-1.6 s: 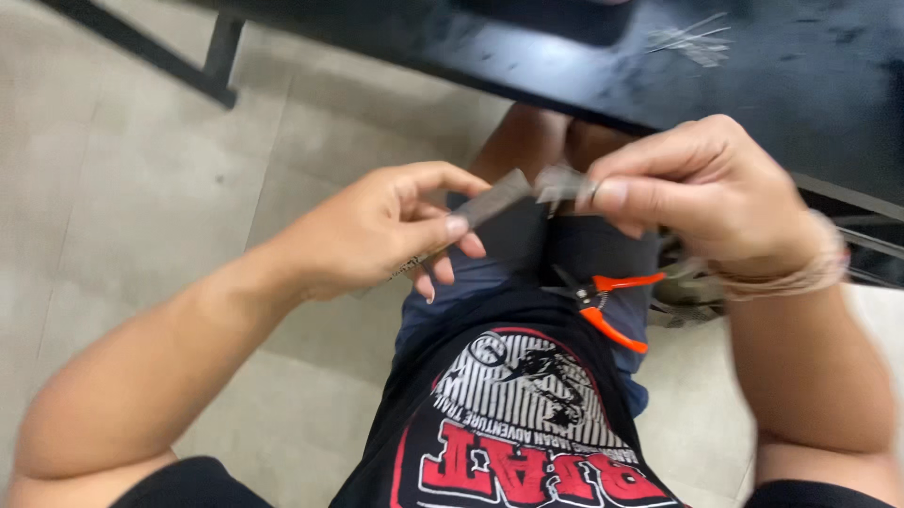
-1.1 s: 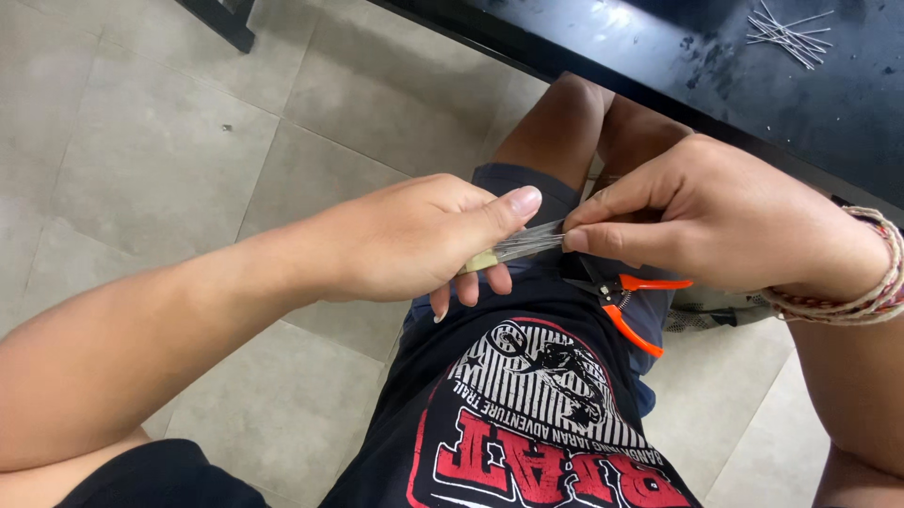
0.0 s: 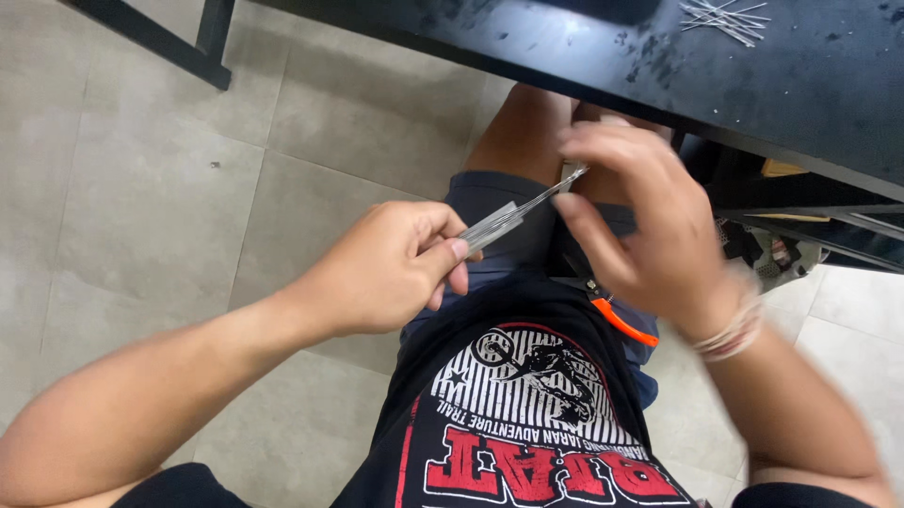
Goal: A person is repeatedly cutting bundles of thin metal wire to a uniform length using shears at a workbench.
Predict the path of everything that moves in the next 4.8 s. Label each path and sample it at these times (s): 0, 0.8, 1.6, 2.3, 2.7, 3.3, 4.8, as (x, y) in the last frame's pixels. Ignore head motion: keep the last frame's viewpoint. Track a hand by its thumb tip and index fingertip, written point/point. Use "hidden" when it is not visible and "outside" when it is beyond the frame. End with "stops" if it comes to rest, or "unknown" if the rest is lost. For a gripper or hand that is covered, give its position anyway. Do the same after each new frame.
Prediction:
steel ruler: (473, 236) (505, 239) (489, 239) (503, 254) (507, 252) (518, 245) (668, 109)
bundle of long thin wires: (523, 209) (581, 182) (553, 193) (571, 207) (572, 204) (627, 179) (712, 177)
orange-handled shears: (607, 306) (607, 306) (656, 287) (571, 289) (571, 291) (583, 289) (652, 306)
left hand: (461, 246)/(463, 278) (518, 224)/(531, 199) (493, 233)/(507, 236) (508, 248)/(522, 256) (513, 249)/(524, 258) (515, 246)/(528, 257) (664, 116)/(698, 88)
right hand: (540, 226)/(539, 172) (539, 201)/(547, 252) (642, 302)/(649, 236) (568, 297)/(541, 256) (560, 302)/(548, 259) (570, 304)/(568, 265) (623, 180)/(616, 174)

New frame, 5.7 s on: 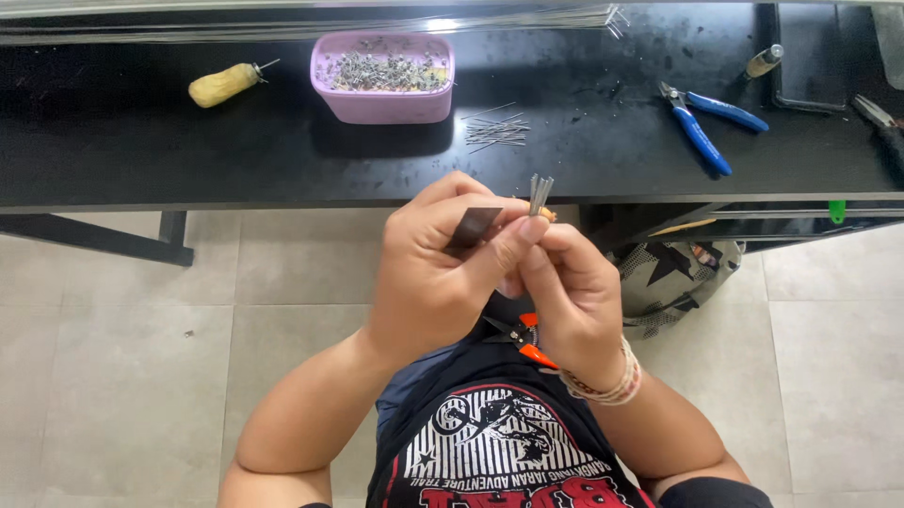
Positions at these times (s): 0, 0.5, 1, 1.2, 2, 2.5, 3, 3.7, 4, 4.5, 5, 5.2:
steel ruler: (472, 229) (468, 229) (435, 186) (448, 183) (493, 198) (512, 198) (472, 173) (357, 325) (361, 324) (369, 328) (383, 320) (390, 315)
bundle of long thin wires: (538, 205) (535, 211) (534, 208) (539, 210) (550, 202) (558, 196) (517, 185) (348, 316) (350, 318) (350, 321) (356, 318) (372, 302)
left hand: (536, 225)/(534, 250) (527, 223)/(535, 207) (523, 209)/(522, 163) (534, 207)/(557, 155) (572, 220)/(601, 157) (561, 216)/(555, 176) (500, 217)/(496, 149) (353, 275)/(390, 332) (353, 289)/(385, 347) (362, 290)/(393, 345) (375, 329)/(383, 358) (378, 327)/(391, 353)
right hand: (527, 260)/(508, 251) (535, 241)/(512, 237) (539, 235)/(516, 221) (542, 236)/(523, 212) (562, 232)/(543, 213) (555, 232)/(528, 213) (535, 217)/(515, 208) (416, 303)/(407, 312) (416, 306)/(411, 317) (414, 308)/(405, 316) (419, 311)/(410, 316) (431, 310)/(426, 270)

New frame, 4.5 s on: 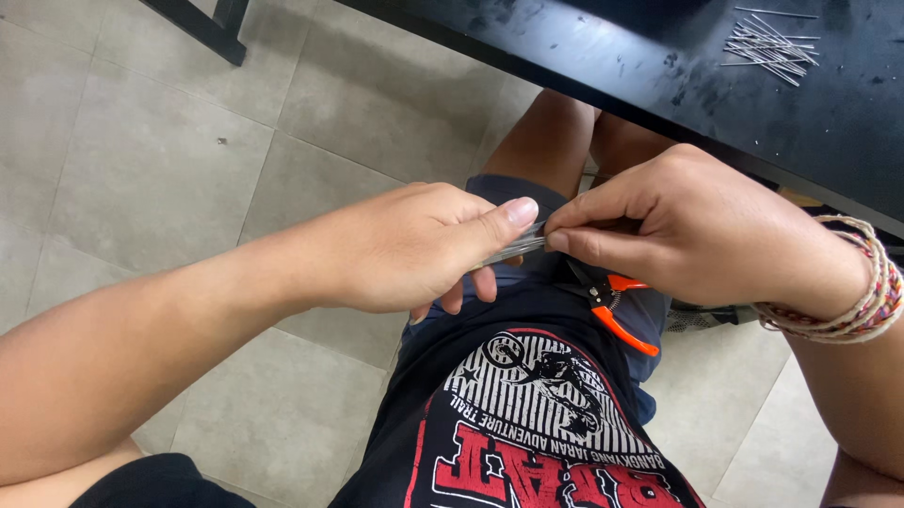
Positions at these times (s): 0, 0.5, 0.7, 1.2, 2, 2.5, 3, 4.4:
steel ruler: (506, 250) (513, 241) (516, 236) (522, 224) (535, 233) (512, 236) (522, 244) (527, 257)
bundle of long thin wires: (520, 247) (521, 248) (531, 232) (563, 189) (577, 187) (562, 192) (572, 207) (582, 219)
orange-handled shears: (612, 302) (612, 302) (612, 302) (612, 302) (612, 302) (638, 295) (591, 289) (590, 293)
left hand: (532, 204)/(515, 277) (499, 249)/(496, 287) (496, 245)/(499, 280) (513, 240)/(511, 276) (533, 228)/(549, 198) (512, 232)/(528, 232) (521, 240)/(541, 242) (527, 254)/(550, 255)
right hand: (562, 245)/(536, 246) (562, 249)/(539, 247) (564, 249)/(579, 198) (553, 218)/(543, 232) (585, 219)/(573, 253) (626, 332)/(664, 279) (589, 296)/(564, 257) (572, 305)/(568, 264)

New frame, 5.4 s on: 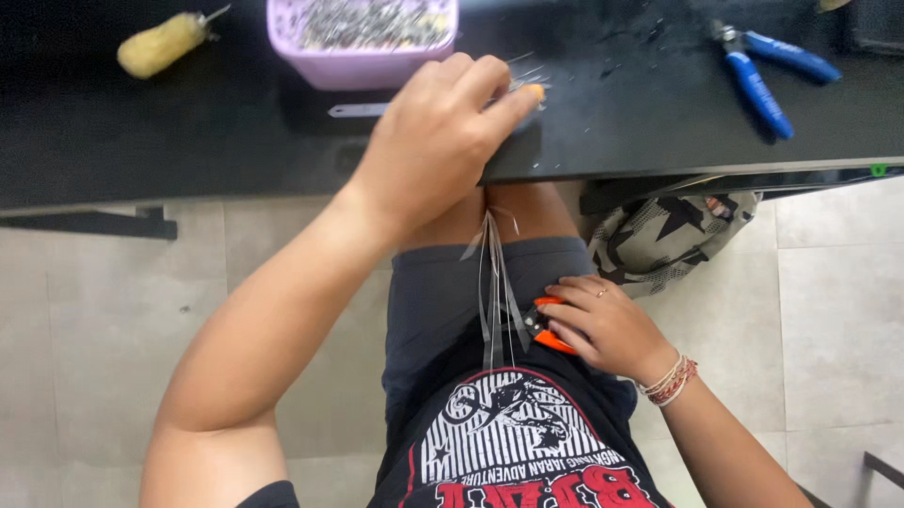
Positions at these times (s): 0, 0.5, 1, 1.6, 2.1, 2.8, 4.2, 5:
steel ruler: (410, 109) (390, 117) (442, 189) (456, 216) (469, 216) (579, 197) (530, 210) (606, 195)
bundle of long thin wires: (494, 282) (486, 286) (530, 214) (529, 230) (555, 232) (588, 176) hidden hidden
left hand: (492, 104)/(523, 100) (457, 75)/(519, 32) (444, 199)/(461, 183) (546, 215)/(542, 208) (584, 220)/(567, 217) (515, 225)/(532, 213) (687, 243)/(737, 164) (571, 197)/(601, 203)
right hand: (553, 327)/(539, 307) (470, 258)/(463, 226) (500, 237)/(488, 241) (509, 284)/(498, 276) (554, 257)/(548, 234) (580, 209)/(561, 180) (624, 220)/(595, 226) (598, 199)/(583, 180)

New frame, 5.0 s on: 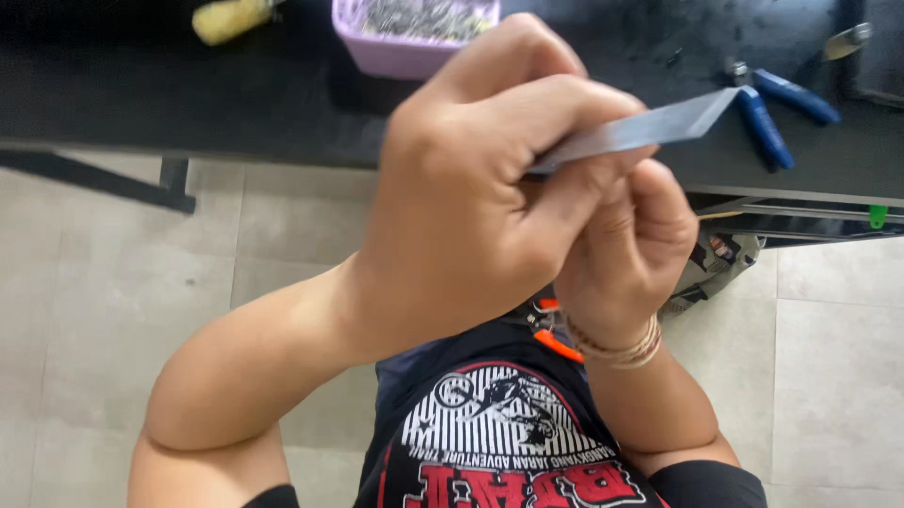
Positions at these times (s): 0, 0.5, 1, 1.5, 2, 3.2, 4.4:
steel ruler: (629, 133) (382, 301) (355, 315) (378, 300) (398, 288) (434, 289) (441, 296)
bundle of long thin wires: hidden (473, 263) (436, 304) (437, 293) (452, 263) (483, 231) (498, 253)
orange-handled shears: (548, 329) (548, 329) (548, 329) (548, 329) (548, 329) (548, 329) (497, 315)
left hand: (599, 133)/(623, 140) (388, 289)/(408, 273) (355, 262)/(385, 332) (373, 272)/(393, 322) (386, 301)/(390, 326) (436, 278)/(441, 251) (436, 294)/(455, 292)
right hand: (615, 176)/(603, 160) (459, 246)/(452, 244) (421, 295)/(421, 309) (415, 289)/(422, 301) (429, 277)/(419, 232) (468, 278)/(462, 272) (491, 323)/(468, 296)

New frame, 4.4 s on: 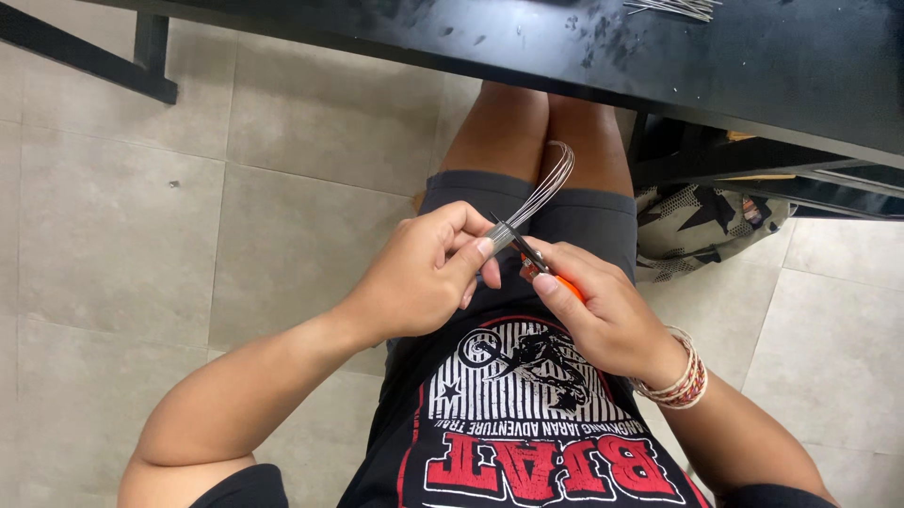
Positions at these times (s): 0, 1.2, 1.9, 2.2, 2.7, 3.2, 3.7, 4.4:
steel ruler: (487, 244) (490, 254) outside outside outside (656, 173) (691, 104) outside
bundle of long thin wires: (540, 195) (581, 169) (581, 169) (581, 169) (592, 166) (760, 127) (748, 170) (885, 126)
orange-handled shears: (547, 272) (552, 282) (591, 278) (592, 290) stops
left hand: (482, 241)/(503, 241) (491, 246)/(507, 254) outside outside outside (700, 186)/(713, 141) (811, 148)/(800, 135) (901, 138)/outside
right hand: (541, 281)/(513, 245) (540, 289)/(530, 253) (581, 300)/(579, 265) (608, 230)/(599, 205) (565, 150)/(574, 145) (654, 178)/(634, 182) (638, 243)/(630, 212) (838, 156)/(789, 125)

